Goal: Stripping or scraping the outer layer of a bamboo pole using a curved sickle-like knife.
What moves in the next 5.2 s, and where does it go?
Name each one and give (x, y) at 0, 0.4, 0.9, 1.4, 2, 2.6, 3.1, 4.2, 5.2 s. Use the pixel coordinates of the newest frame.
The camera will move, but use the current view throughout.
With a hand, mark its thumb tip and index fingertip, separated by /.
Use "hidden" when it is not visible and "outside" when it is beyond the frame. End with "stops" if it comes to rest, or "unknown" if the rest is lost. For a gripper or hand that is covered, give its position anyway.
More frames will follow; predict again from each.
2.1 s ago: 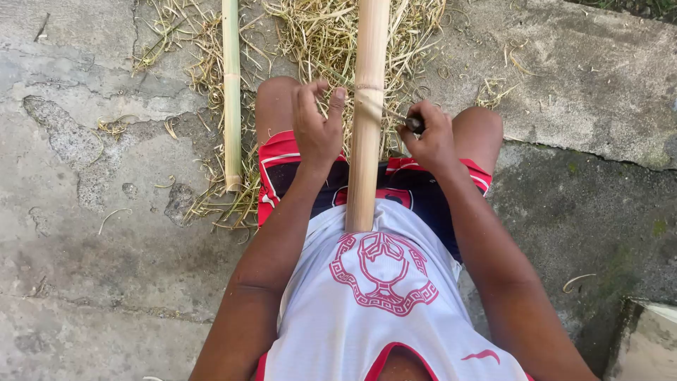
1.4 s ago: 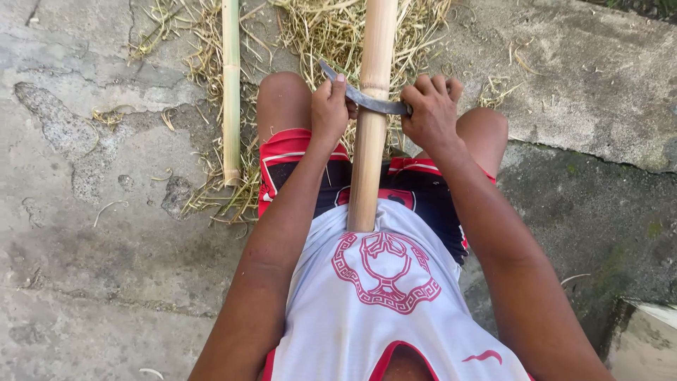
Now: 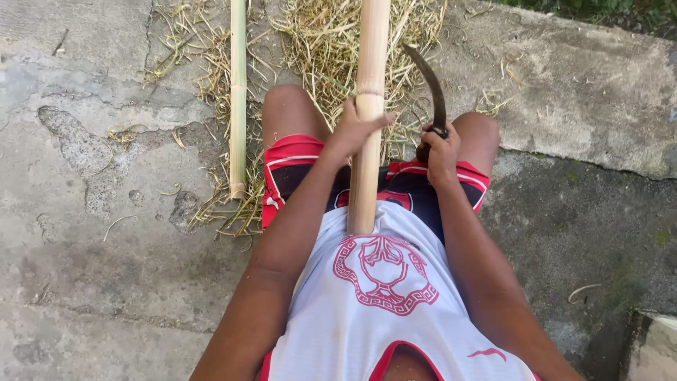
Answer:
curved sickle knife: (439, 106) (434, 90) (414, 80) (386, 99) (384, 104) (385, 107) (383, 102) (381, 101) (381, 108)
left hand: (391, 115)/(364, 102) (360, 93)/(378, 107) (345, 113)/(355, 119) (360, 82)/(346, 67) (360, 90)/(353, 96) (359, 94)/(351, 101) (356, 97)/(350, 106) (353, 102)/(348, 114) (356, 106)/(352, 116)
right hand: (424, 134)/(428, 128) (449, 108)/(431, 124) (431, 95)/(419, 114) (400, 102)/(396, 126) (397, 105)/(397, 131) (397, 108)/(398, 131) (395, 103)/(399, 128) (393, 100)/(404, 122) (393, 106)/(409, 127)

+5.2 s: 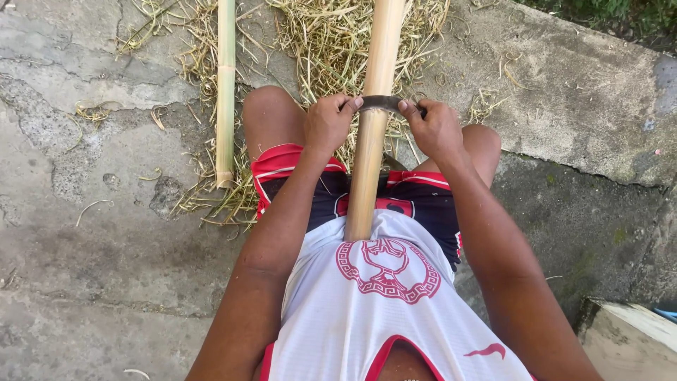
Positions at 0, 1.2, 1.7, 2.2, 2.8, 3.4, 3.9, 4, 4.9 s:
curved sickle knife: (387, 103) (386, 98) (383, 92) (385, 98) (386, 93) (387, 91) (388, 91) (387, 93) (447, 80)
left hand: (361, 99)/(354, 108) (358, 95)/(354, 103) (355, 96)/(353, 107) (356, 97)/(352, 104) (359, 93)/(351, 105) (359, 88)/(349, 103) (361, 84)/(351, 96) (360, 89)/(350, 102) (381, 73)/(370, 79)
right hand: (401, 103)/(414, 124) (398, 97)/(415, 117) (396, 91)/(417, 110) (396, 97)/(415, 115) (401, 93)/(414, 112) (400, 91)/(414, 111) (403, 92)/(411, 110) (401, 93)/(412, 114) (457, 95)/(436, 113)

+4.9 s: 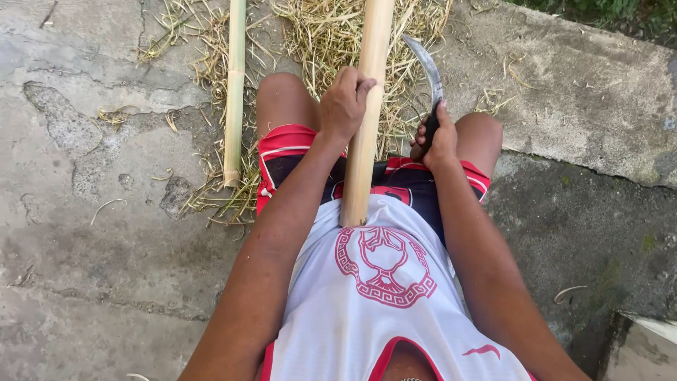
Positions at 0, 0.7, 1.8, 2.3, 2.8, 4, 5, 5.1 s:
curved sickle knife: (436, 89) (380, 115) (380, 82) (383, 45) (426, 8) (386, 90) (446, 23) (443, 30)
left hand: (371, 78)/(362, 85) (343, 90)/(351, 108) (342, 61)/(351, 77) (349, 24)/(361, 38) (339, 92)/(342, 98) (343, 76)/(352, 89) (371, 50)/(369, 40) (383, 51)/(376, 37)
right hand: (445, 102)/(427, 119) (406, 113)/(401, 109) (409, 75)/(405, 75) (417, 56)/(408, 45) (432, 21)/(435, 14) (413, 76)/(415, 82) (439, 46)/(446, 45) (432, 59)/(437, 58)

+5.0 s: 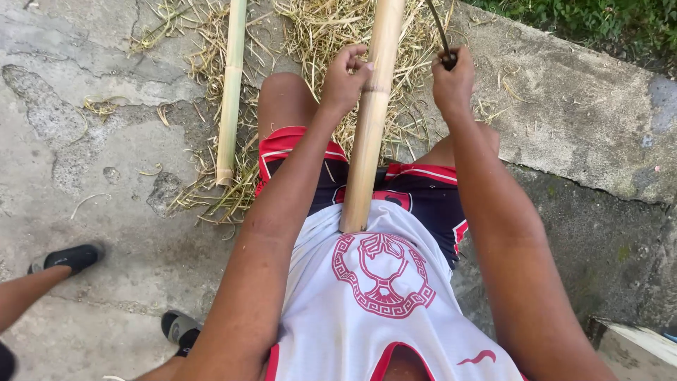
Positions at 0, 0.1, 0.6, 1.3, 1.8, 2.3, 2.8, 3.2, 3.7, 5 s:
curved sickle knife: (442, 37) (439, 44) (439, 101) (456, 107) (456, 104) (447, 73) (403, 71) (388, 86) (383, 84) (381, 83)
left hand: (369, 60)/(367, 50) (380, 63)/(374, 48) outside/(346, 4) (387, 137)/(358, 89) (378, 105)/(381, 106) (376, 105)/(382, 109) (397, 134)/(375, 126) (393, 142)/(358, 117) (354, 76)/(351, 70) (350, 75)/(347, 80)
right hand: (435, 59)/(442, 58) (428, 71)/(433, 71) (420, 126)/(423, 122) (461, 123)/(440, 132) (460, 117)/(436, 130) (454, 95)/(432, 108) (420, 79)/(411, 105) (406, 85)/(401, 113) (398, 85)/(403, 107) (395, 84)/(400, 106)

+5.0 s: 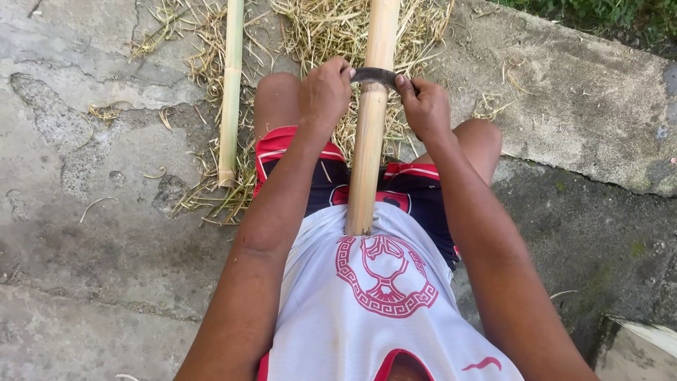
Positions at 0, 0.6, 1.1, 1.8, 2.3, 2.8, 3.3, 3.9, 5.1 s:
curved sickle knife: (383, 76) (381, 93) (382, 79) (379, 82) (378, 90) (380, 101) (378, 101) (376, 111) (372, 171)
left hand: (351, 69)/(348, 73) (348, 86)/(345, 93) (351, 73)/(346, 79) (346, 78)/(342, 86) (347, 84)/(342, 92) (349, 97)/(344, 104) (346, 94)/(341, 101) (343, 105)/(339, 113) (343, 168)/(342, 177)
right hand: (398, 76)/(403, 100) (397, 93)/(404, 112) (398, 80)/(404, 102) (394, 82)/(402, 100) (392, 88)/(401, 110) (395, 100)/(404, 117) (392, 100)/(401, 119) (390, 108)/(399, 125) (393, 173)/(398, 186)

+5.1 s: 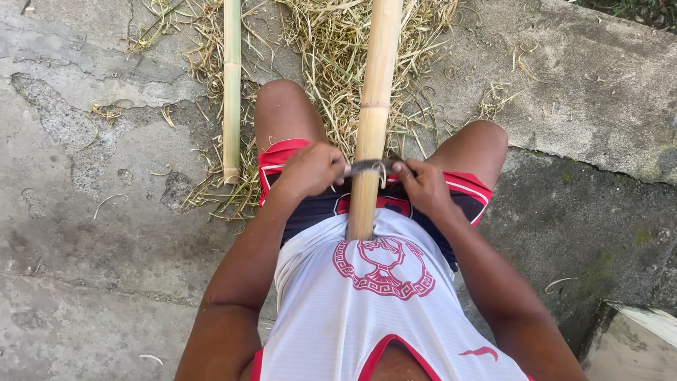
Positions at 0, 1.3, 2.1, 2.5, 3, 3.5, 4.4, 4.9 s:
curved sickle knife: (374, 165) (459, 128) (450, 125) (455, 114) (465, 71) (413, 77) (388, 86) (386, 85)
left hand: (345, 163)/(344, 172) (358, 241)/(359, 239) (387, 49)/(385, 74) (382, 108)/(384, 117) (386, 93)/(391, 110) (359, 114)/(356, 113) (381, 46)/(358, 42) (365, 55)/(353, 40)
right hand: (396, 167)/(401, 179) (472, 143)/(447, 159) (462, 141)/(439, 155) (462, 133)/(441, 145) (473, 95)/(452, 105) (433, 91)/(422, 112) (402, 88)/(399, 113) (399, 85)/(399, 110)

